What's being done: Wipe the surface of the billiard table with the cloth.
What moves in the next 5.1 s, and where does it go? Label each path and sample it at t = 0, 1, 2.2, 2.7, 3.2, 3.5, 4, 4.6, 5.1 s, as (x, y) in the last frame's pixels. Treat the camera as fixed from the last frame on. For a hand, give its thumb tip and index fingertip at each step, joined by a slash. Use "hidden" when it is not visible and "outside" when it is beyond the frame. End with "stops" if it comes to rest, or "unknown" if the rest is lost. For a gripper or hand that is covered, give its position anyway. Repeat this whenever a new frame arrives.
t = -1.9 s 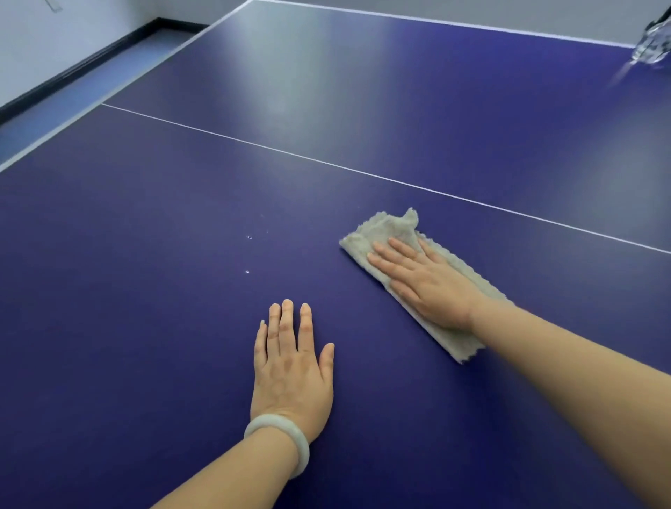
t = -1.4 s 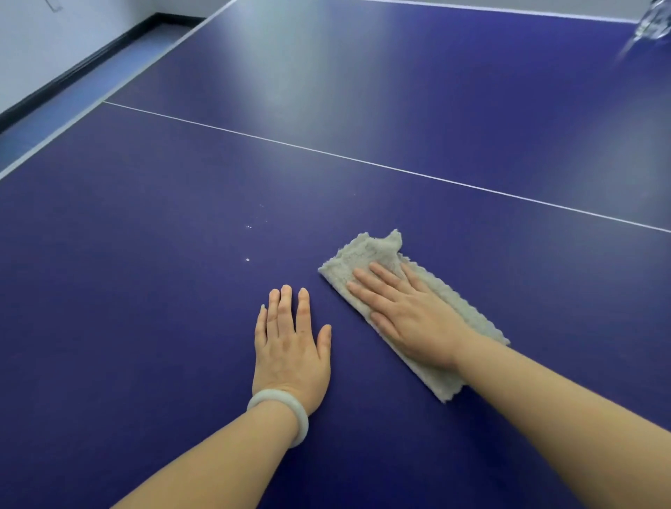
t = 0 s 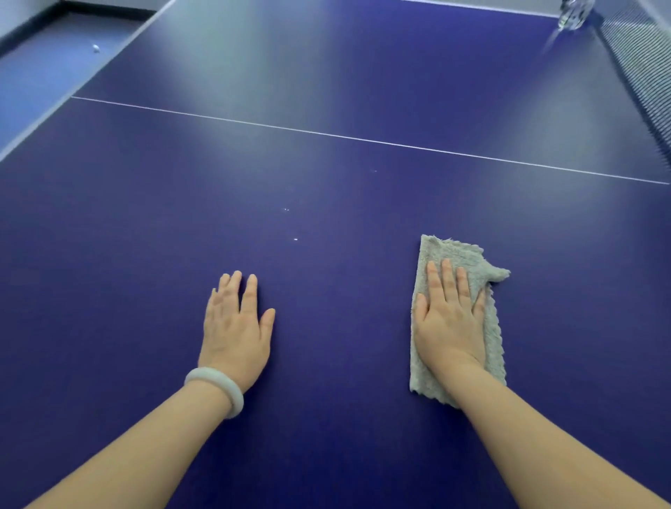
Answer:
grey cloth with scalloped edges: (457, 320) (374, 348) (316, 190) (325, 215) (366, 229) (333, 270) (333, 284) (215, 304) (214, 340)
left hand: (267, 306)/(246, 273) (244, 312)/(229, 276) (218, 242)/(201, 216) (220, 244)/(202, 219) (217, 248)/(203, 222) (218, 249)/(202, 223) (200, 278)/(189, 245) (67, 372)/(49, 333) (62, 375)/(53, 333)
right hand: (426, 293)/(437, 262) (353, 316)/(383, 286) (297, 193)/(277, 176) (301, 219)/(280, 202) (337, 226)/(327, 203) (301, 262)/(297, 232) (302, 266)/(313, 235) (179, 300)/(170, 269) (178, 335)/(173, 297)

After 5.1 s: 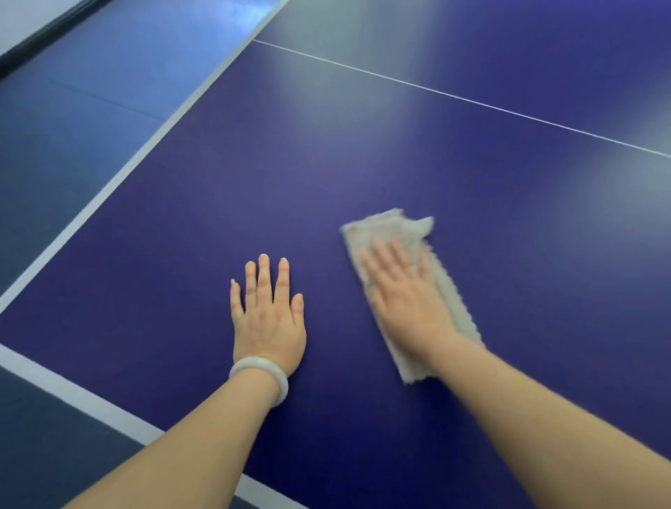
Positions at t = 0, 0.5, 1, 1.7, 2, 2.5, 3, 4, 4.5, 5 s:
grey cloth with scalloped edges: (410, 294) (488, 400) (390, 416) (246, 304) (219, 304) (375, 429) outside outside outside outside
left hand: (294, 296)/(277, 259) (295, 296)/(277, 261) (156, 328)/(122, 301) (151, 330)/(123, 301) (152, 330)/(124, 303) (171, 336)/(132, 304) outside/(373, 411) outside/(534, 487) outside/(559, 506) outside/(555, 504)
right hand: (377, 282)/(371, 247) (452, 368)/(465, 326) (354, 393)/(375, 349) (206, 303)/(197, 273) (177, 299)/(177, 261) (345, 398)/(371, 355) outside/(570, 473) outside outside outside

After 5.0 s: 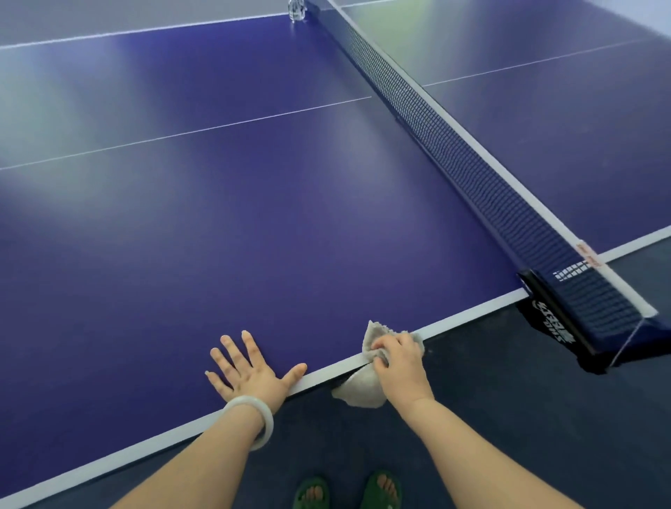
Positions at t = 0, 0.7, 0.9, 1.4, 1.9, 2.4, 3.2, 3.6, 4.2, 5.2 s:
grey cloth with scalloped edges: (377, 365) (448, 474) (536, 506) outside outside outside (620, 223) (575, 241) (574, 248) (579, 241)
left hand: (306, 360)/(240, 333) (415, 413)/(401, 407) (490, 428)/(470, 418) outside outside outside (588, 208)/(592, 198) (569, 231)/(544, 216) (553, 228)/(526, 235) (566, 222)/(537, 222)
right hand: (377, 352)/(372, 347) (449, 427)/(442, 430) (525, 451)/(523, 466) outside outside outside (613, 212)/(607, 214) (572, 198)/(558, 194) (546, 182)/(529, 170) (543, 184)/(529, 169)

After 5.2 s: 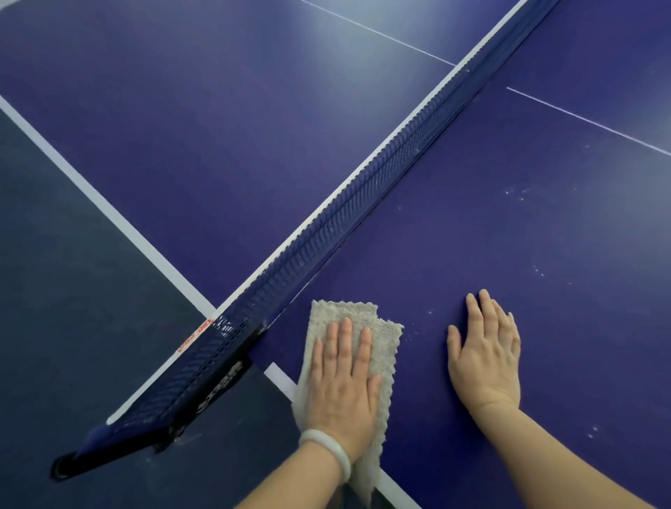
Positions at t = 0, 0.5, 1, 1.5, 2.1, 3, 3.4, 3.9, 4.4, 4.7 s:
grey cloth with scalloped edges: (348, 394) (323, 385) (369, 356) (378, 309) (390, 293) (433, 183) (460, 185) (559, 156) (486, 223) (461, 206)
left hand: (373, 368)/(358, 330) (346, 356)/(325, 320) (393, 324)/(375, 287) (391, 275)/(364, 247) (423, 281)/(426, 248) (463, 162)/(456, 134) (491, 171)/(496, 144) (599, 150)/(616, 133) (524, 234)/(554, 220) (498, 194)/(509, 166)
right hand: (456, 330)/(476, 300) (460, 328)/(477, 298) (486, 329)/(492, 294) (557, 303)/(592, 290) (556, 302)/(590, 289) (562, 239)/(583, 232) (565, 237)/(587, 230) (568, 235)/(595, 226) (577, 239)/(611, 227) (597, 302)/(623, 298)

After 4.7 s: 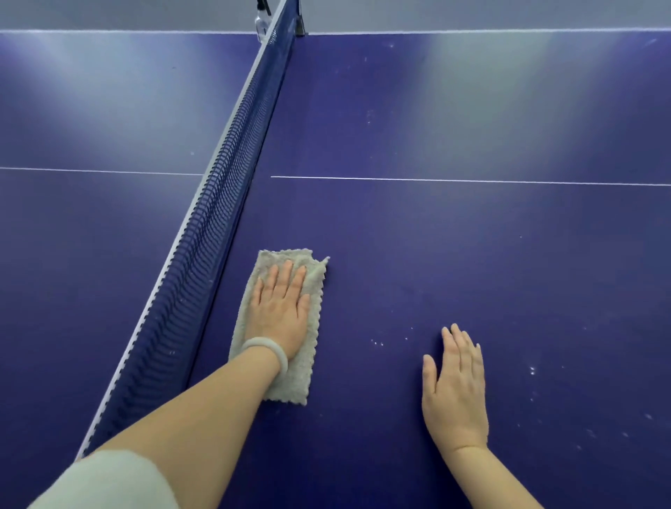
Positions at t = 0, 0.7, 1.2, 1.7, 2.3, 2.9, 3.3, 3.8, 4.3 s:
grey cloth with scalloped edges: (278, 322) (292, 333) (317, 406) (311, 433) (273, 446) outside outside outside (281, 489)
left hand: (303, 292)/(298, 261) (317, 308)/(315, 274) (356, 408)/(381, 376) (342, 403)/(339, 358) (297, 407)/(283, 363) (212, 471)/(201, 421) (218, 477)/(205, 428) outside (298, 440)/(276, 396)
right hand: (430, 355)/(448, 329) (426, 352)/(447, 325) (428, 350)/(448, 324) (424, 353)/(445, 328) (419, 353)/(443, 329) (372, 412)/(390, 370) (371, 413)/(390, 369) (374, 409)/(390, 368) (376, 409)/(389, 367)

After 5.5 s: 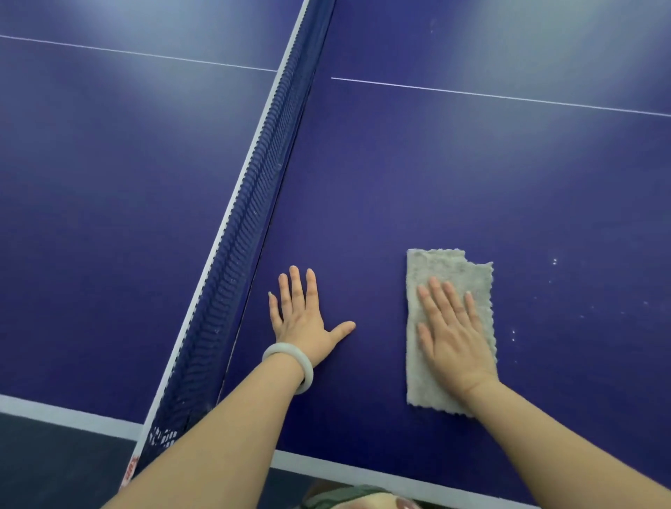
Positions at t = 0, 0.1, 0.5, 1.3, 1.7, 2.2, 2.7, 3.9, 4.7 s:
grey cloth with scalloped edges: (451, 331) (472, 319) (447, 375) (604, 437) (548, 358) (524, 323) (523, 363) (641, 446) outside
left hand: (352, 319)/(304, 268) (352, 319)/(304, 269) (351, 318)/(306, 269) (458, 376)/(410, 319) (455, 375)/(412, 321) (454, 375)/(411, 322) (453, 375)/(412, 323) (535, 391)/(497, 325) (555, 401)/(505, 328)
right hand: (427, 323)/(429, 288) (449, 303)/(465, 272) (420, 367)/(423, 327) (574, 424)/(582, 381) (523, 353)/(512, 313) (500, 319)/(491, 281) (494, 349)/(508, 311) (606, 420)/(625, 380) outside

